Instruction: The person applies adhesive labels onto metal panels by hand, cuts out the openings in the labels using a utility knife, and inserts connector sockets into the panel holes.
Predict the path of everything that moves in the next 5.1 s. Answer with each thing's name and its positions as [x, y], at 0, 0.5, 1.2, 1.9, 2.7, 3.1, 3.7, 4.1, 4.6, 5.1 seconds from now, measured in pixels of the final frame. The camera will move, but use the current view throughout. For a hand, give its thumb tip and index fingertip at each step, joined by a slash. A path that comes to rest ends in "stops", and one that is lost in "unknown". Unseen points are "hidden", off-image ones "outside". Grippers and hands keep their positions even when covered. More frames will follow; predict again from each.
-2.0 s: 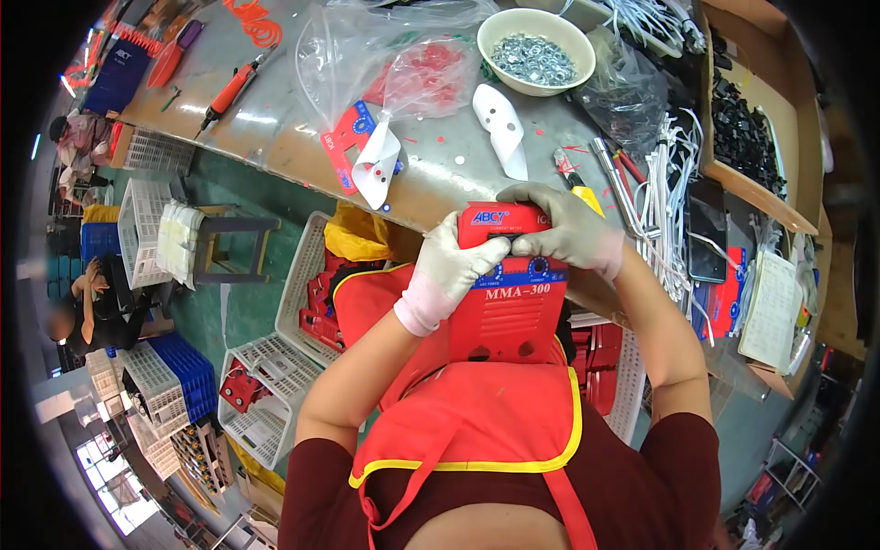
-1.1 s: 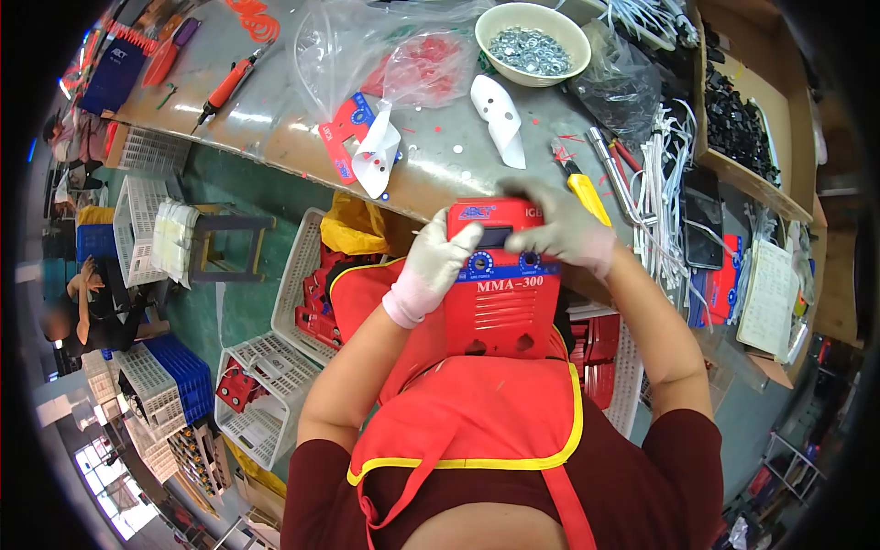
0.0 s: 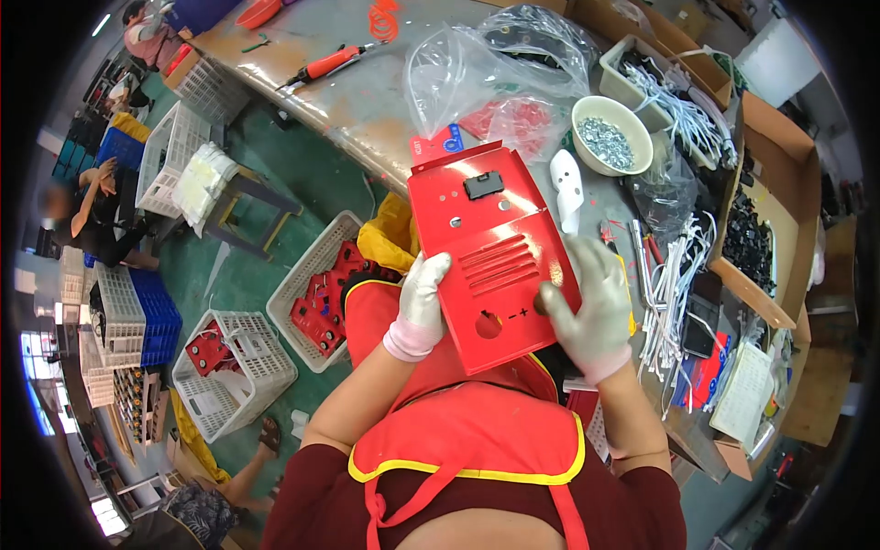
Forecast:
red metal welder panel: [492, 256] [556, 261] [555, 239] stops
black connector socket: hidden hidden hidden [491, 57] [420, 254] [435, 303] [412, 315] [413, 304] [411, 307] [410, 322]
left hand: [443, 257]/[455, 234] [508, 307]/[507, 296] [459, 286]/[463, 278] [418, 278]/[422, 271] [417, 242]/[437, 219] [422, 300]/[436, 287] [401, 300]/[417, 304] [398, 294]/[415, 294] [386, 305]/[404, 306] [387, 328]/[420, 317]
right hand: [557, 282]/[579, 237] [589, 307]/[582, 298] [639, 166]/[633, 156] [495, 58]/[480, 43] [421, 267]/[396, 235] [427, 322]/[411, 289] [413, 331]/[400, 309] [411, 326]/[403, 297] [410, 308]/[401, 277] [410, 321]/[398, 293]

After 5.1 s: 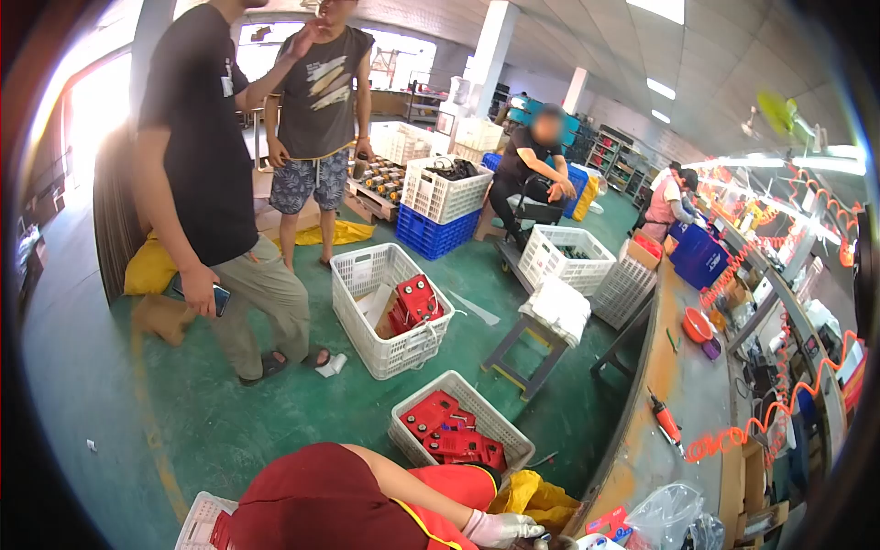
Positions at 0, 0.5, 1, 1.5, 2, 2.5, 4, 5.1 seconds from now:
black connector socket: [539, 542] [535, 549] outside outside outside [521, 547] outside outside
left hand: [544, 531]/[547, 548] [532, 542]/outside [528, 547]/outside [526, 546]/outside [521, 543]/outside [523, 539]/[520, 546] outside outside
right hand: [537, 541]/[553, 531] [539, 542]/[552, 535] outside outside outside outside/[536, 548] outside outside

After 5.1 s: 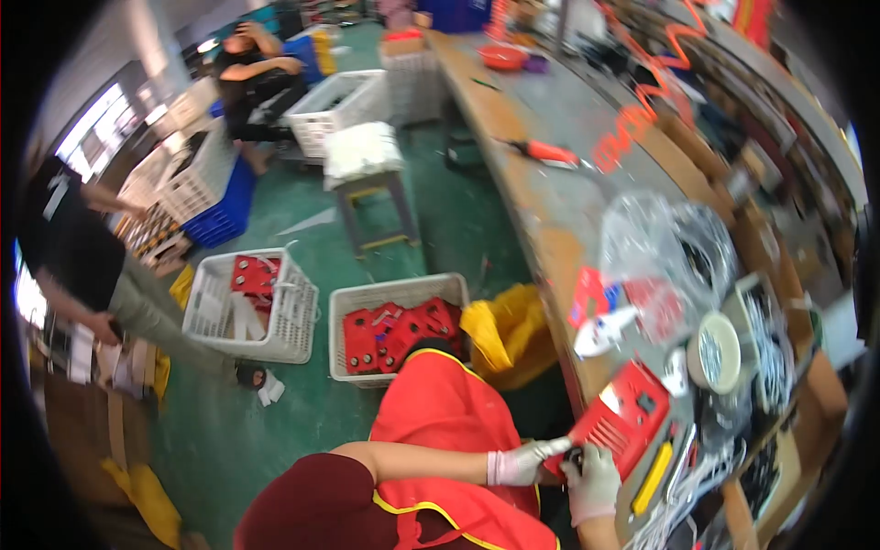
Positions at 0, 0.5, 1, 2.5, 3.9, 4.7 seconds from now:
red metal welder panel: [615, 422] [610, 425] [612, 425] [611, 421] [608, 423] [622, 405]
black connector socket: [572, 456] [573, 449] [575, 452] hidden [574, 445] [576, 424]
black socket collar with metal nut: [575, 458] [572, 452] [575, 455] hidden [575, 448] [576, 424]
left hand: [567, 441]/[579, 448] [568, 429]/[584, 444] [571, 433]/[584, 449] [564, 429]/[582, 447] [563, 427]/[576, 445] [552, 408]/[571, 414]
right hand: [567, 465]/[583, 453] [563, 460]/[575, 438] [573, 467]/[570, 448] [573, 459]/[584, 441] [565, 457]/[572, 448] [596, 423]/[609, 411]

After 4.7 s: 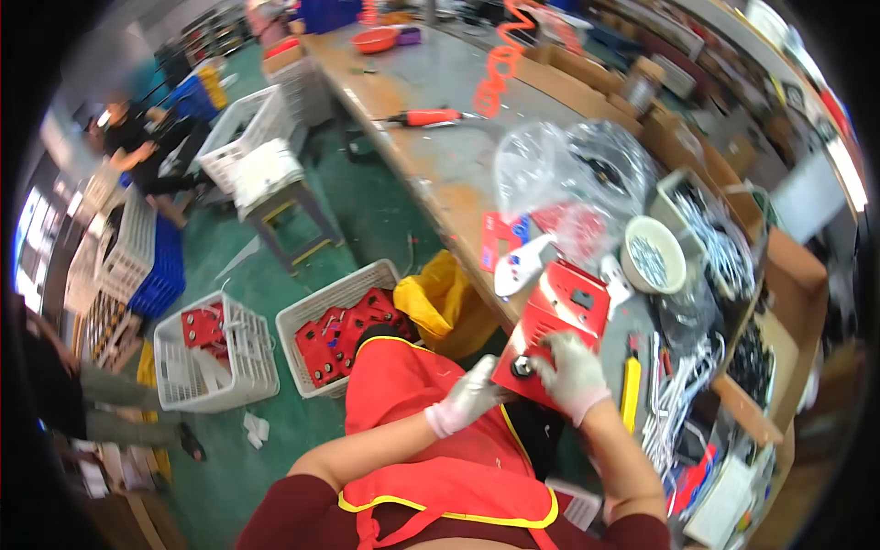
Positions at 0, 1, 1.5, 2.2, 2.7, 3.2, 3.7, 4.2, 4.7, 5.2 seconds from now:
black connector socket: hidden hidden [560, 201] [460, 345] [435, 355] [446, 350] [446, 354] [458, 360] [460, 369] [460, 371]
left hand: [490, 357]/[515, 357] [386, 358]/[395, 352] [424, 331]/[444, 321] [439, 344]/[458, 340] [431, 344]/[441, 344] [434, 344]/[445, 345] [436, 346]/[442, 349] [446, 356]/[454, 359] stops
right hand: [537, 359]/[548, 344] [602, 186]/[607, 172] [549, 216]/[547, 192] [457, 353]/[462, 331] [442, 357]/[423, 345] [436, 356]/[443, 328] [447, 364]/[439, 343] [451, 368]/[458, 350] [463, 374]/[457, 353] [463, 379]/[453, 358]

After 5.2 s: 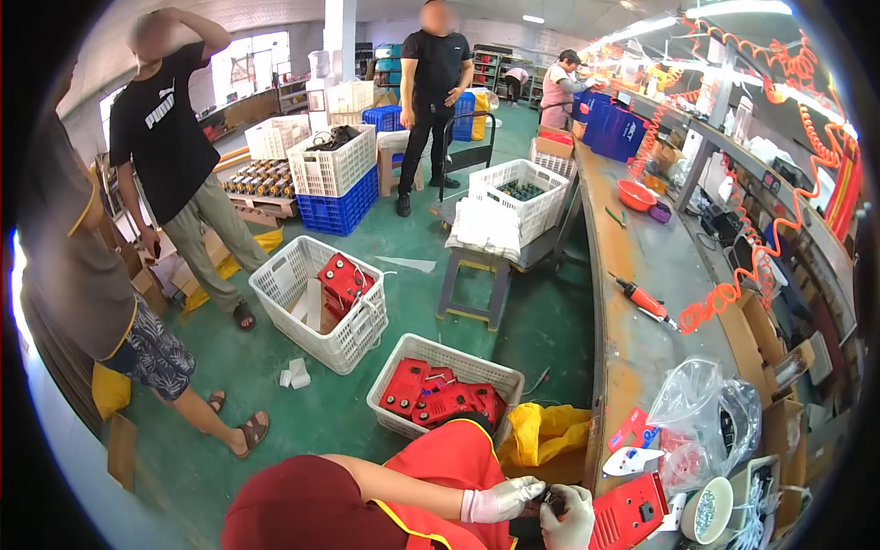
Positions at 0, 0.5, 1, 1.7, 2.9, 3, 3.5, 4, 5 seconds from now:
black connector socket: [546, 498] [546, 509] [547, 501] outside outside outside outside stops
black socket collar with metal nut: hidden hidden [584, 534] outside outside outside outside stops
left hand: [541, 483]/[545, 490] [543, 500]/[543, 506] [541, 484]/[550, 500] outside outside [539, 542]/outside outside outside outside
right hand: [548, 505]/[557, 486] [544, 522]/[559, 508] [574, 541]/[591, 533] outside outside outside outside outside/[578, 546] outside

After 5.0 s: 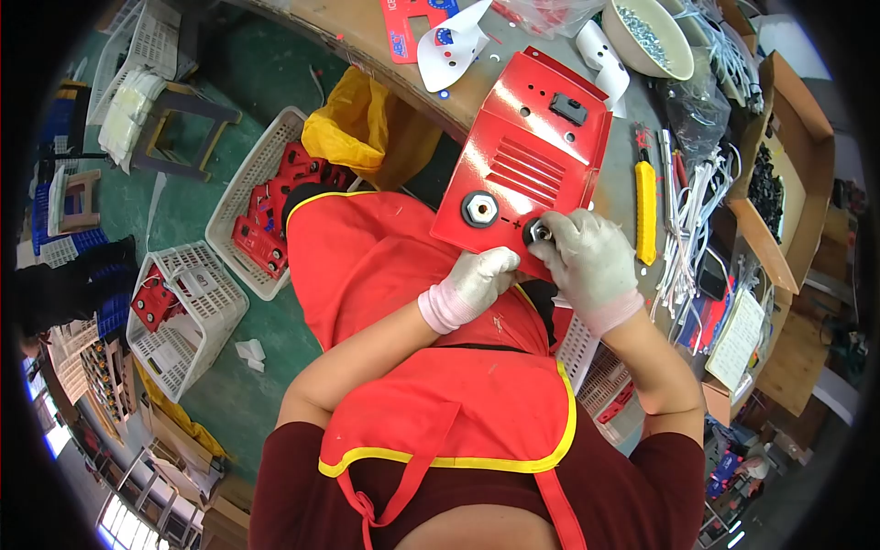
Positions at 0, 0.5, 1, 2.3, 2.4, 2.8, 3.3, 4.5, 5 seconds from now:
red metal welder panel: [525, 164] [526, 165] [527, 166] [498, 156] [480, 156] [231, 231] [200, 272] hidden hidden
black connector socket: [480, 209] [478, 208] [479, 210] [460, 208] [445, 218] [268, 281] [227, 314] hidden hidden
black connector socket: [539, 232] [537, 233] [538, 235] [504, 246] [485, 258] [282, 251] [242, 279] hidden hidden
black socket collar with metal nut: [480, 209] [478, 208] [479, 210] [460, 208] [445, 218] [268, 281] [227, 314] hidden hidden
black socket collar with metal nut: [538, 232] [536, 234] [537, 236] [509, 242] [489, 253] [274, 260] [238, 281] hidden hidden
left hand: [514, 256]/[533, 237] [508, 257]/[532, 235] [511, 257]/[537, 235] [486, 272]/[487, 280] [464, 287]/[456, 303] [313, 276]/[327, 270] [259, 296]/[249, 276] [234, 219]/[239, 211] [387, 153]/[405, 141]
right hand: [544, 254]/[552, 228] [546, 254]/[550, 234] [546, 253]/[549, 230] [531, 264]/[518, 232] [510, 267]/[493, 242] [284, 267]/[289, 254] [244, 279]/[233, 274] [551, 310]/[550, 297] [520, 400]/[519, 399]

